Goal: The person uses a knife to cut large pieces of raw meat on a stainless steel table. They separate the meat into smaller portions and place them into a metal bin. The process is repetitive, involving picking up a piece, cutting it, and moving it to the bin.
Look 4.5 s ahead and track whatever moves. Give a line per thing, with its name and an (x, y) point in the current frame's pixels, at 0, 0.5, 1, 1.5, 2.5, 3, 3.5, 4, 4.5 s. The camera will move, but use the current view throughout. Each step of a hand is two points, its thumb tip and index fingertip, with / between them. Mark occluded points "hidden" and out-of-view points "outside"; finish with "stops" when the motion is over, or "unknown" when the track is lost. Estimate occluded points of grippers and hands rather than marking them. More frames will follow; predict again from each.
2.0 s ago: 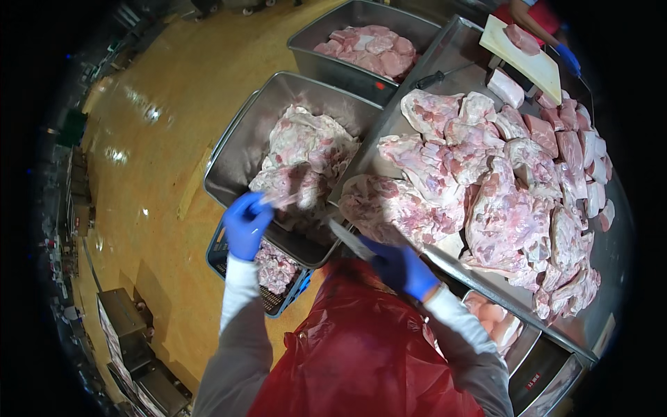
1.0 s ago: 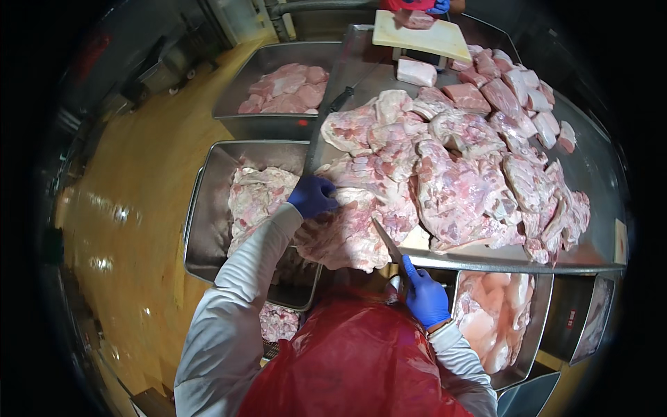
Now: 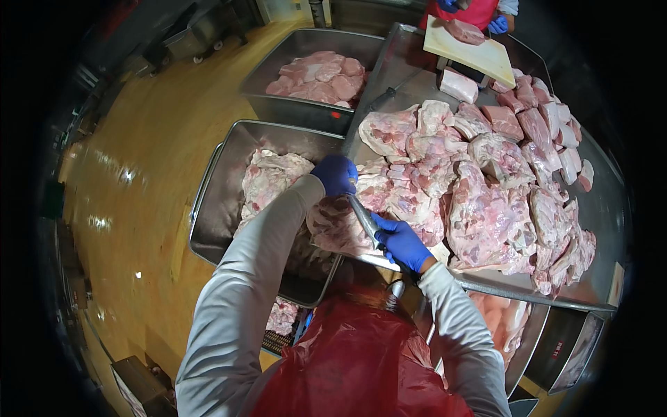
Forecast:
knife: (367, 222) (401, 248) (406, 259) (428, 283) (450, 287) (420, 263) (420, 266) (426, 258) (433, 267)
broad fatty slab of raw meat: (341, 221) (346, 223) (356, 223) (292, 215) (282, 202) stops
tapered fatty slab of raw meat: (396, 190) (396, 190) (396, 190) (396, 190) (383, 213) (378, 223) stops
left hand: (353, 191)/(351, 182) (269, 234)/(270, 228) (338, 221)/(313, 203) (257, 226)/(250, 216) (398, 246)/(406, 236) (382, 200)/(393, 192) (389, 224)/(392, 212) (397, 214)/(387, 215) (397, 218)/(387, 214)
right hand: (375, 234)/(366, 216) (417, 271)/(410, 249) (427, 285)/(419, 264) (435, 311)/(439, 287) (453, 314)/(460, 294) (433, 296)/(432, 266) (430, 303)/(430, 274) (437, 287)/(438, 261) (446, 293)/(446, 270)

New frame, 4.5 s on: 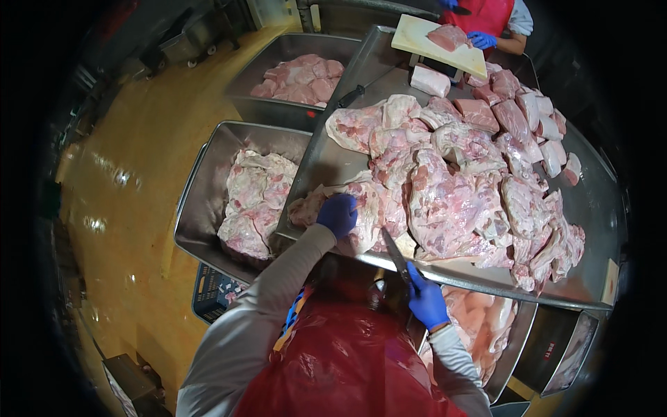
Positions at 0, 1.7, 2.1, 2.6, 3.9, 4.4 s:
knife: (397, 259) (397, 258) (380, 241) (407, 263) (381, 266) (380, 252)
left hand: (360, 209)/(351, 206) (349, 244)/(350, 239) (343, 250)/(343, 247) (354, 242)/(352, 238) (241, 216)/(238, 208) (307, 239)/(301, 225)
right hand: (412, 285)/(410, 261) (421, 294)/(409, 263) (404, 255)/(384, 238) (429, 293)/(422, 269) (397, 283)/(388, 262) (401, 279)/(391, 252)

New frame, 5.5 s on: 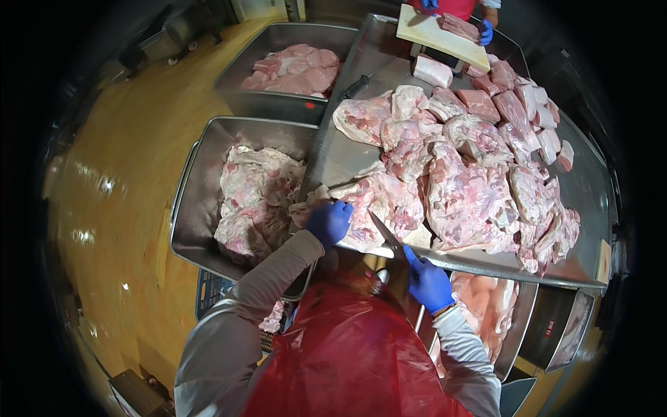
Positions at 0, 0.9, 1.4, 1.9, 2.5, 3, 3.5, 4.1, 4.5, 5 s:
knife: (391, 239) (372, 233) (365, 244) (345, 241) (415, 245) (423, 257) (437, 266) (430, 266) (401, 245) (362, 213)
tapered fatty slab of raw meat: (352, 211) (356, 219) (348, 211) (335, 214) (342, 221) (338, 220) (254, 189) stops
small flat piece of raw meat: (401, 206) (401, 206) (401, 206) (401, 206) (401, 206) (401, 206) (401, 206) (365, 191) (351, 191) (351, 189)
small meat trimming: hidden hidden hidden (342, 195) (237, 289) hidden hidden hidden hidden hidden
left hand: (347, 217)/(348, 210) (352, 209)/(351, 202) (361, 193)/(359, 191) (343, 196)/(342, 188) (253, 286)/(239, 279) (331, 204)/(328, 185) (346, 183)/(344, 165) (347, 188)/(345, 179) (336, 215)/(334, 202) (340, 213)/(337, 211)
right hand: (413, 274)/(405, 244) (384, 244)/(370, 228) (375, 253)/(364, 235) (347, 240)/(338, 237) (422, 266)/(421, 245) (426, 281)/(432, 263) (435, 292)/(444, 275) (432, 292)/(439, 273) (413, 270)/(413, 247) (368, 217)/(360, 205)

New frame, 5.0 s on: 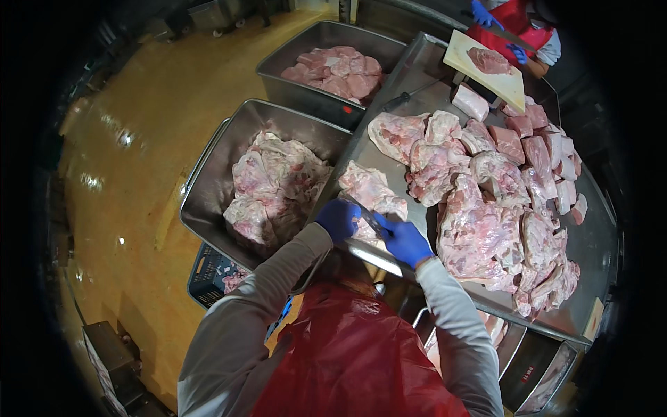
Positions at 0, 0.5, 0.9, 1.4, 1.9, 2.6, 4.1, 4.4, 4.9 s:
knife: (377, 226) (373, 239) (376, 248) (337, 263) (406, 261) (435, 284) (425, 260) (423, 239) (400, 244)
small flat piece of raw meat: (371, 200) (367, 209) (370, 216) (363, 221) (363, 221) (342, 159) (300, 159) stops
thick fatty piece of raw meat: (435, 171) (435, 171) (435, 171) (435, 171) (435, 171) (435, 171) (411, 189) (406, 192) (385, 207)
left hand: (355, 221)/(353, 218) (366, 225)/(369, 220) (379, 229)/(384, 222) (359, 228)/(359, 218) (286, 278)/(270, 266) (321, 151)/(329, 130) (388, 195)/(393, 188) (386, 193)/(384, 189) (366, 206)/(360, 204)
right hand: (382, 231)/(377, 218) (379, 247)/(371, 232) (380, 253)/(372, 241) (351, 278)/(341, 261) (416, 282)/(418, 262) (429, 307)/(441, 291) (428, 292)/(435, 269) (426, 267)/(432, 242) (408, 268)/(411, 247)

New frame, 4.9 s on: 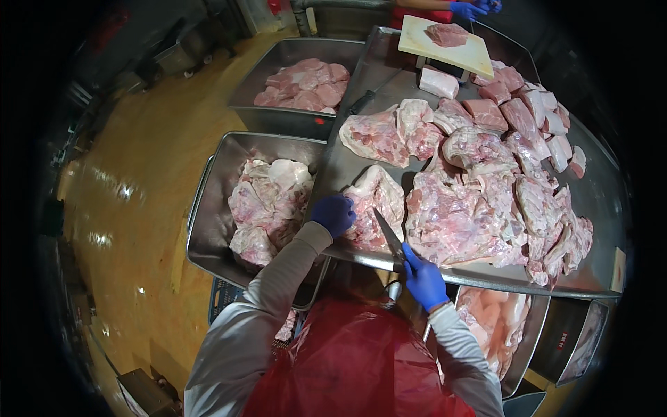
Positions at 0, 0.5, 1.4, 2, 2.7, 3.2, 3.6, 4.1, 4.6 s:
knife: (393, 242) (365, 218) (403, 245) (414, 244) (418, 261) (401, 250) (396, 246) (390, 215) (402, 233)
thick fatty piece of raw meat: (371, 208) (371, 204) (357, 215) (371, 205) (358, 218) (355, 204) (368, 216) (368, 214) (363, 215)
left hand: (353, 211)/(346, 211) (351, 208)/(346, 206) (252, 299)/(242, 296) (378, 224)/(376, 223) (361, 236)/(362, 228) (348, 216)/(343, 211) (360, 220)/(359, 213) (363, 228)/(363, 225) (367, 240)/(366, 236)
right hand: (406, 264)/(404, 242) (368, 227)/(360, 211) (420, 268)/(410, 242) (425, 274)/(426, 248) (427, 291)/(430, 267) (418, 278)/(413, 254) (416, 271)/(407, 246) (423, 227)/(402, 214) (432, 235)/(408, 223)

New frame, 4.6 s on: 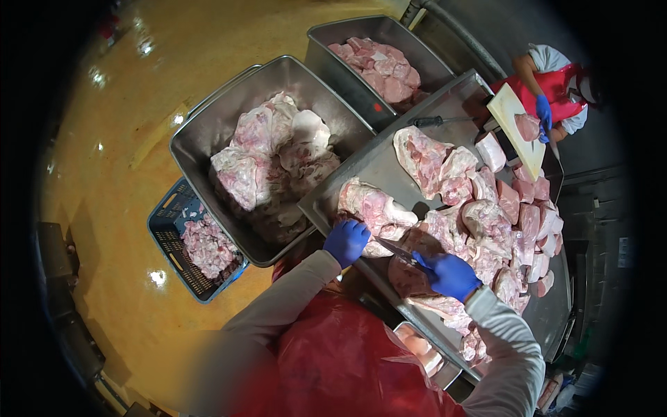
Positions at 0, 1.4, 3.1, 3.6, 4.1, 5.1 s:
knife: (402, 254) (369, 264) (402, 266) (410, 300) (409, 316) (395, 268)
thick fatty piece of raw meat: (373, 215) (382, 224) (378, 225) (397, 162) (369, 171) (369, 171)
large pink slab of raw meat: (432, 250) (432, 250) (432, 250) (432, 250) (432, 256) (416, 223)
left hand: (363, 238)/(364, 235) (359, 231)/(364, 223) (368, 247)/(373, 234) (348, 139)/(359, 116) (418, 226)/(423, 207) (381, 219)/(382, 213)
right hand: (426, 271)/(413, 249) (372, 280)/(377, 262) (401, 295)/(410, 275) (398, 325)/(414, 313) (389, 341)/(407, 331) (393, 297)/(403, 276)

